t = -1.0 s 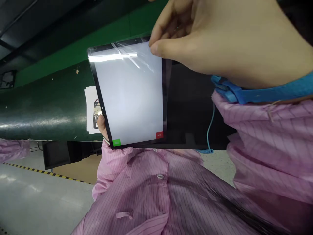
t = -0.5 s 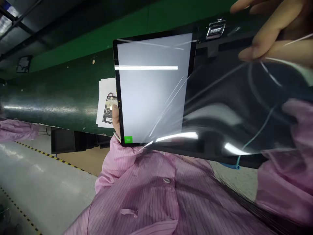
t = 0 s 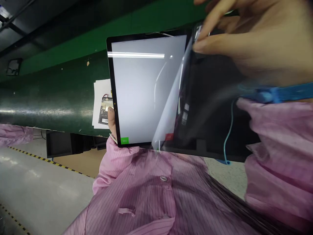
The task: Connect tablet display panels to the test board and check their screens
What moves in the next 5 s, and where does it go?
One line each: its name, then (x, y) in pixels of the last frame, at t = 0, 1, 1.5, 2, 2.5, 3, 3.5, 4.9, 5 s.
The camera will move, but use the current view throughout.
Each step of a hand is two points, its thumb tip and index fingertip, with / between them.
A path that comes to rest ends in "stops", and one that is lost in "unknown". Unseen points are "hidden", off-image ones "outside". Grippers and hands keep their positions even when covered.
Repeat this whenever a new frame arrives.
tablet display panel: (144, 93) (139, 99) (155, 99) (161, 99) (166, 100) (171, 101) (159, 107) stops
right hand: (192, 42)/(191, 36) (153, 70)/(148, 49) (155, 42)/(154, 33) (162, 51)/(160, 35) (168, 51)/(166, 36) (202, 67)/(192, 55) (172, 77)/(172, 69) (130, 102)/(132, 107) (130, 102)/(131, 107)

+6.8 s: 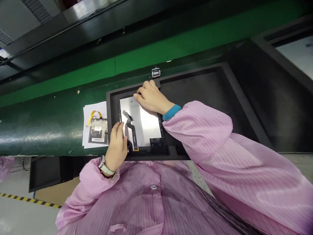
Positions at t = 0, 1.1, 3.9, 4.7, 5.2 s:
tablet display panel: (142, 124) hidden (87, 38) stops
black foam tray: (180, 111) (168, 119) hidden hidden hidden
black foam tray with two compartments: (291, 59) (291, 59) outside outside (184, 120)
tablet display panel: (298, 57) (298, 57) outside (222, 99) (140, 126)
tablet display panel: hidden hidden outside outside (212, 113)
right hand: (134, 94)/(136, 95) (187, 156)/(180, 148) (302, 106)/outside outside (252, 156)/outside

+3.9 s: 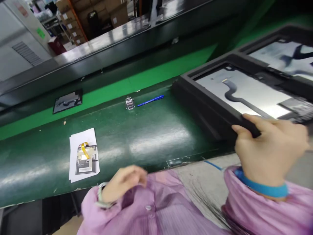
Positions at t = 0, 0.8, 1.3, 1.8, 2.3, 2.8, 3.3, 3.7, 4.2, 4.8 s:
black foam tray with two compartments: (259, 82) (237, 105) (159, 140) (153, 143) (152, 143) (147, 144) (149, 143) stops
tablet display panel: (245, 93) (183, 120) (123, 151) stops
tablet display panel: (289, 57) (257, 104) (177, 132) (171, 135) (167, 135) (166, 139) stops
blue marker pen: (151, 101) (151, 101) (151, 101) (151, 101) (151, 101) (151, 101) (151, 101) (151, 101) (156, 105) (163, 110)
blue pen cap: (140, 105) (140, 105) (140, 105) (140, 105) (140, 105) hidden hidden hidden hidden (152, 121)
left hand: (141, 179)/(148, 180) (164, 132)/(163, 127) (101, 166)/(111, 162) (105, 163)/(100, 153) (110, 162)/(107, 153) (108, 163)/(107, 154) (108, 163)/(108, 154) (108, 163)/(108, 154) (107, 162)/(108, 152) (113, 173)/(113, 162)
right hand: (231, 121)/(240, 116) (293, 162)/outside (217, 165)/(253, 144) unknown

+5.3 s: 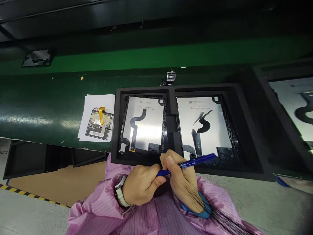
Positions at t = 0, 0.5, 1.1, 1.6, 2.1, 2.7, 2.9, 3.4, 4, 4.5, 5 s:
tablet display panel: (144, 125) (144, 125) (144, 125) (145, 124) (129, 117) (108, 119) (108, 120) (110, 120) (143, 124) stops
tablet display panel: (206, 129) (206, 129) (206, 129) (206, 129) (206, 129) (206, 129) (206, 129) (206, 129) (206, 129) (206, 129) (203, 121)
blue marker pen: (188, 164) (171, 160) (170, 162) (164, 145) (161, 170) (141, 149) (136, 149) (155, 154) (257, 149) (260, 153) (219, 134)
blue pen cap: (160, 173) (123, 149) (122, 147) (117, 142) (111, 135) hidden hidden hidden hidden hidden hidden
left hand: (166, 178)/(160, 183) (124, 152)/(128, 145) (124, 147)/(127, 141) (124, 145)/(128, 138) (115, 133)/(117, 136) (102, 129)/(98, 111) (102, 128)/(98, 110) (109, 128)/(103, 108) (161, 131)/(165, 121) (181, 132)/(179, 127) (176, 137)/(174, 131)
right hand: (160, 154)/(164, 172) (152, 146)/(148, 148) (149, 146)/(147, 147) (155, 137)/(161, 136) (138, 158)/(141, 146) (128, 141)/(122, 141) (120, 143)/(119, 147) (139, 144)/(135, 145) (222, 141)/(232, 152) (225, 141)/(230, 150) (222, 125)/(224, 128)

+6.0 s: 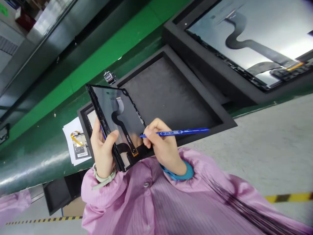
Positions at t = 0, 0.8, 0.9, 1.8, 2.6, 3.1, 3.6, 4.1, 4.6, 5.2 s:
tablet display panel: (120, 124) (130, 114) (158, 103) (151, 110) stops
blue marker pen: (175, 133) (197, 158) (217, 156) (186, 153) (165, 143) (124, 81) (127, 81) stops
blue pen cap: (103, 133) (144, 121) (153, 119) (151, 161) (139, 159) (120, 109) hidden hidden hidden hidden
test board with yellow flex cable: (80, 145) (80, 145) (80, 145) (80, 145) (80, 145) (80, 145) (80, 145) (80, 145) (86, 149) (85, 149)
right hand: (145, 128)/(150, 135) (181, 171)/(168, 124) (167, 148)/(193, 108) (185, 140)/(170, 153) (134, 144)/(131, 142) (99, 104)/(103, 98) (128, 87)/(134, 84) (103, 138)/(100, 127) (93, 134)/(94, 131) (89, 141)/(97, 144)

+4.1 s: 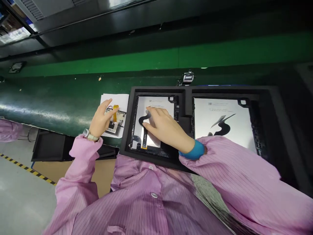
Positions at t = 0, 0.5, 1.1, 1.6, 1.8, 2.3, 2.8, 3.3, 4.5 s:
left hand: (111, 115)/(118, 110) (116, 110)/(123, 107) (124, 101)/(126, 106) (131, 112)/(128, 115) (130, 114)/(128, 118) (130, 117)/(128, 120) (130, 117)/(128, 120) (132, 117)/(128, 120) (113, 125)/(115, 121)
right hand: (145, 122)/(144, 109) (140, 112)/(138, 109) (133, 116)/(136, 123) (134, 117)/(134, 122) (135, 117)/(135, 122) (136, 117)/(136, 123) (136, 118)/(137, 123) (135, 118)/(136, 123) (166, 134)/(169, 123)

